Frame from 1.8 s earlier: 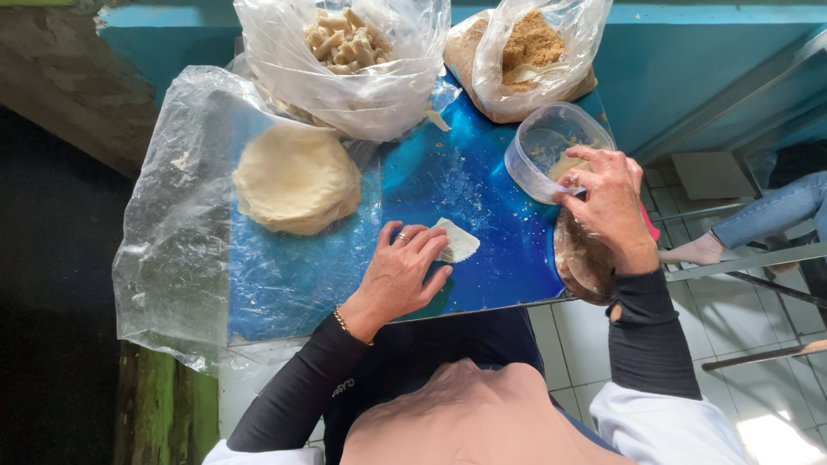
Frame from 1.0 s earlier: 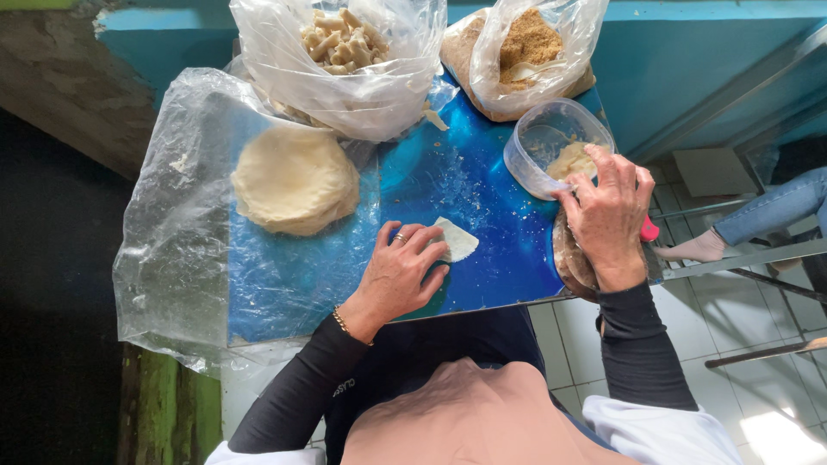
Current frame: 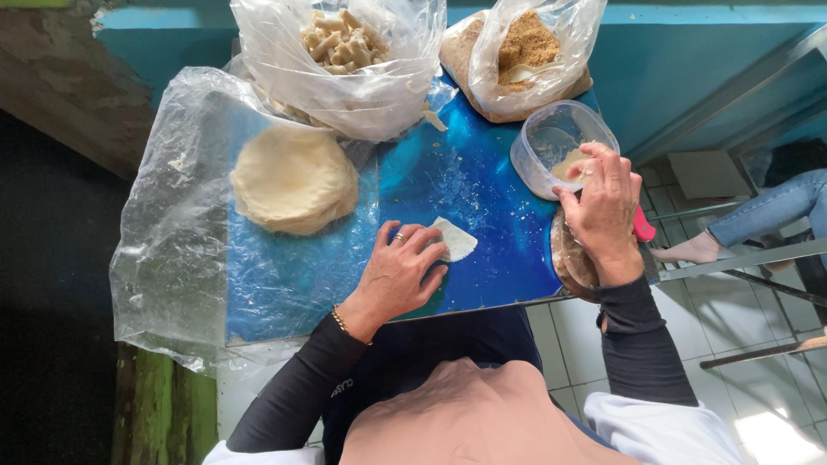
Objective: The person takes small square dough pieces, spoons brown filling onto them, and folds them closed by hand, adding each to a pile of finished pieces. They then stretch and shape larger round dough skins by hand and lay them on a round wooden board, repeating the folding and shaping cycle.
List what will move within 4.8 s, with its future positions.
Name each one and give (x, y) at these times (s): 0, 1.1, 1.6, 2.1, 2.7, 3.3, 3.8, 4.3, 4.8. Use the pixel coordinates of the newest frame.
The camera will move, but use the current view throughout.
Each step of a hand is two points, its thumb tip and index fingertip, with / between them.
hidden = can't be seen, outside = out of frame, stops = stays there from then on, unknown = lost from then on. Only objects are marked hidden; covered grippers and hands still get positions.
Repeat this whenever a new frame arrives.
small white plastic spoon: (516, 85) (516, 85) (516, 85) (531, 74) (546, 64) (555, 73) (543, 88) (467, 229) (459, 231)
left hand: (441, 270)/(442, 253) (440, 271)/(442, 256) (442, 269)/(443, 254) (444, 281)/(445, 262) (439, 281)/(444, 262) (436, 275)/(442, 258) (438, 275)/(441, 257) (430, 261)/(433, 244) (432, 253)/(438, 238)
right hand: (555, 191)/(568, 178) (477, 237)/(442, 223) (496, 221)/(470, 215) (536, 64)/(538, 56) (566, 58)/(564, 60) (562, 67)/(565, 67) (557, 91)/(556, 91) (484, 223)/(479, 217) (472, 223)/(468, 220)

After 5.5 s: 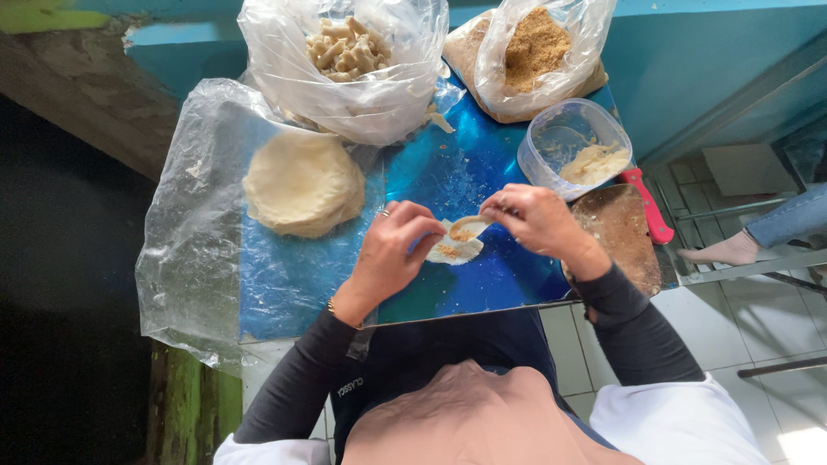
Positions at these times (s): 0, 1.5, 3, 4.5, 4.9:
small dough wrapper piece: (454, 247) (449, 242) (448, 237) (445, 227) (442, 225)
small white plastic spoon: (470, 227) (531, 73) stops
left hand: (438, 238)/(438, 232) (424, 256)/(414, 248) (438, 250)/(439, 245) (438, 234)/(435, 232) (438, 240)/(437, 235)
right hand: (490, 212)/(485, 208) (483, 251)/(487, 241) (454, 261)/(453, 243) (448, 242)/(451, 234) (444, 234)/(449, 229)

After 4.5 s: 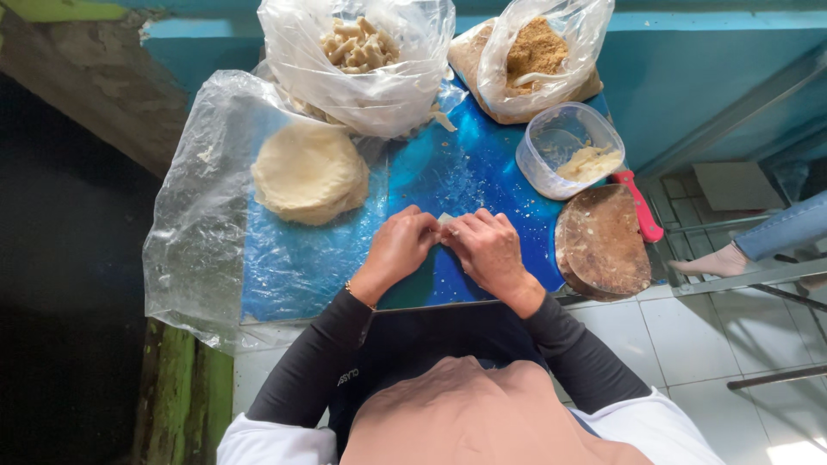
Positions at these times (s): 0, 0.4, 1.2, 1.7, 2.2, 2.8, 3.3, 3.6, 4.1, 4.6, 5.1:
small dough wrapper piece: (443, 226) (441, 224) (448, 221) (449, 216) (448, 203) hidden hidden hidden hidden hidden hidden
large clear plastic bag: (251, 217) (251, 217) (251, 217) (251, 217) (251, 217) (251, 217) (251, 217) (251, 217) (255, 220) (258, 223) (273, 227)
left hand: (436, 234)/(434, 232) (437, 238)/(436, 233) (440, 229)/(438, 227) (445, 219)/(442, 216) (441, 193)/(442, 205) (459, 219)/(449, 218) (444, 260)/(443, 250) (244, 313)/(223, 302) (219, 324)/(226, 310) (192, 325)/(229, 302) (232, 349)/(245, 361)
right hand: (446, 240)/(450, 232) (442, 233)/(448, 228) (453, 230)/(453, 219) (455, 222)/(454, 211) (456, 200)/(456, 190) (362, 156)/(348, 138) (395, 203)/(391, 173) (474, 231)/(466, 203) (507, 220)/(482, 211) (512, 223)/(483, 216) (495, 228)/(477, 225)

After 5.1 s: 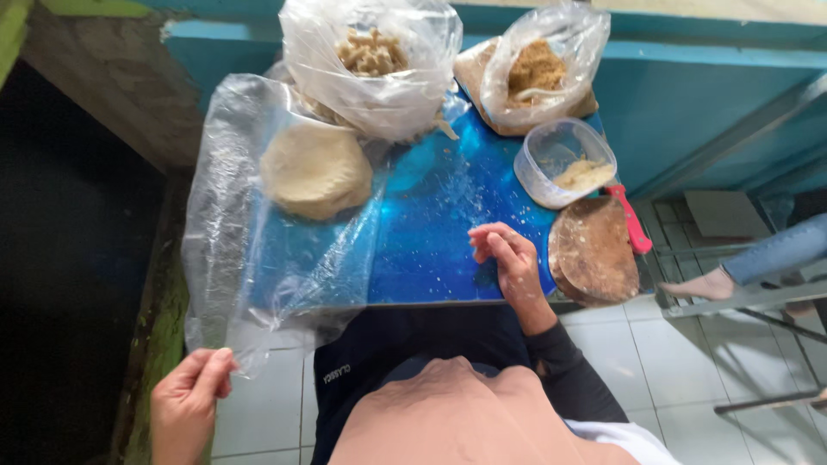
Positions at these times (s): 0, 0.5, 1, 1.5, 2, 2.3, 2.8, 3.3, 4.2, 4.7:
large clear plastic bag: (275, 222) (257, 212) (268, 221) (323, 236) (453, 265) (461, 269) (471, 265) (470, 266) (447, 270) (465, 268)
stack of round dough skins: (315, 171) (315, 171) (315, 171) (336, 189) (450, 219) (446, 218) (446, 218) (446, 218) (430, 217) (446, 224)
left hand: (224, 343)/(236, 356) (203, 263)/(206, 262) (306, 286)/(295, 267) (463, 305)/(462, 284) (421, 203)/(406, 166) (405, 180)/(390, 184) (395, 166)/(387, 176) (393, 168)/(384, 173) (377, 172)/(370, 182) (383, 163)/(376, 173)
right hand: (491, 236)/(473, 233) (480, 240)/(469, 238) (465, 249)/(457, 243) (435, 234)/(436, 236) (578, 212)/(594, 192) (599, 342)/(591, 334) (611, 300)/(625, 283) (603, 298)/(621, 294) (440, 211)/(431, 189) (474, 257)/(463, 220)

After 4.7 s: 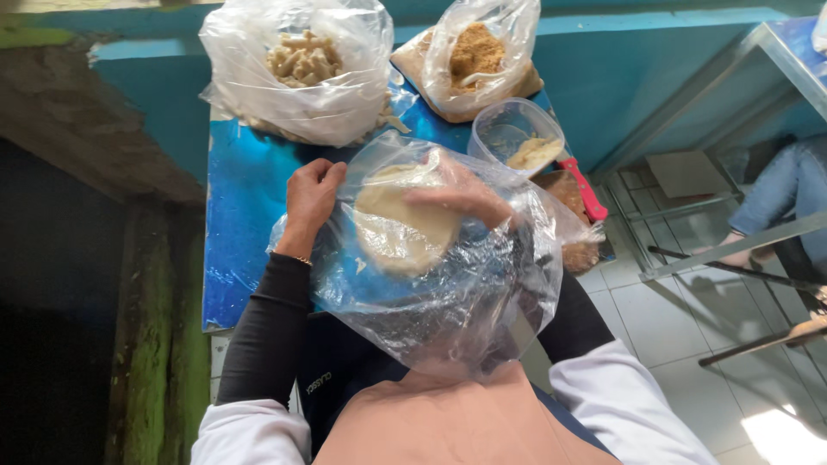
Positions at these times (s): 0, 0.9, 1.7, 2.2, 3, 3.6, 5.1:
large clear plastic bag: (433, 258) (370, 265) (355, 267) stops
stack of round dough skins: (407, 217) (614, 266) (426, 203) (432, 189) (453, 203) (454, 206) (440, 183)
left hand: (342, 164)/(337, 175) (304, 148)/(294, 147) (380, 192)/(391, 168) (415, 197)/(416, 173) (457, 206)/(440, 184) (459, 231)/(436, 188) (434, 221)/(424, 182)
right hand: (439, 246)/(424, 211) (648, 240)/(623, 185) (420, 253)/(420, 208) (435, 217)/(440, 193) (463, 207)/(474, 195) (468, 224)/(475, 192) (450, 218)/(459, 183)

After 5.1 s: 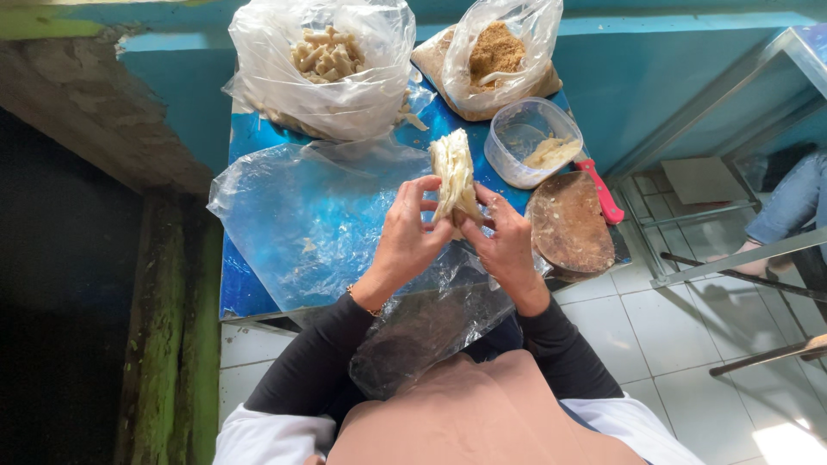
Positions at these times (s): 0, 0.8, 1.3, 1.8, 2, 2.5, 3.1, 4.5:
stack of round dough skins: (455, 181) (447, 182) (449, 178) (451, 176) (453, 176) (447, 180) (476, 183) (562, 207)
half stack of round dough skins: hidden hidden hidden hidden hidden hidden (433, 194) (407, 202)
left hand: (448, 219)/(440, 180) (440, 200)/(434, 168) (442, 213)/(438, 158) (442, 213)/(439, 159) (439, 213)/(442, 161) (439, 213)/(427, 162) (422, 196)/(433, 163) (391, 200)/(374, 171)
right hand: (464, 216)/(474, 182) (459, 229)/(466, 183) (468, 218)/(466, 177) (456, 222)/(469, 175) (461, 214)/(473, 171) (466, 210)/(469, 175) (481, 183)/(484, 157) (613, 187)/(583, 171)

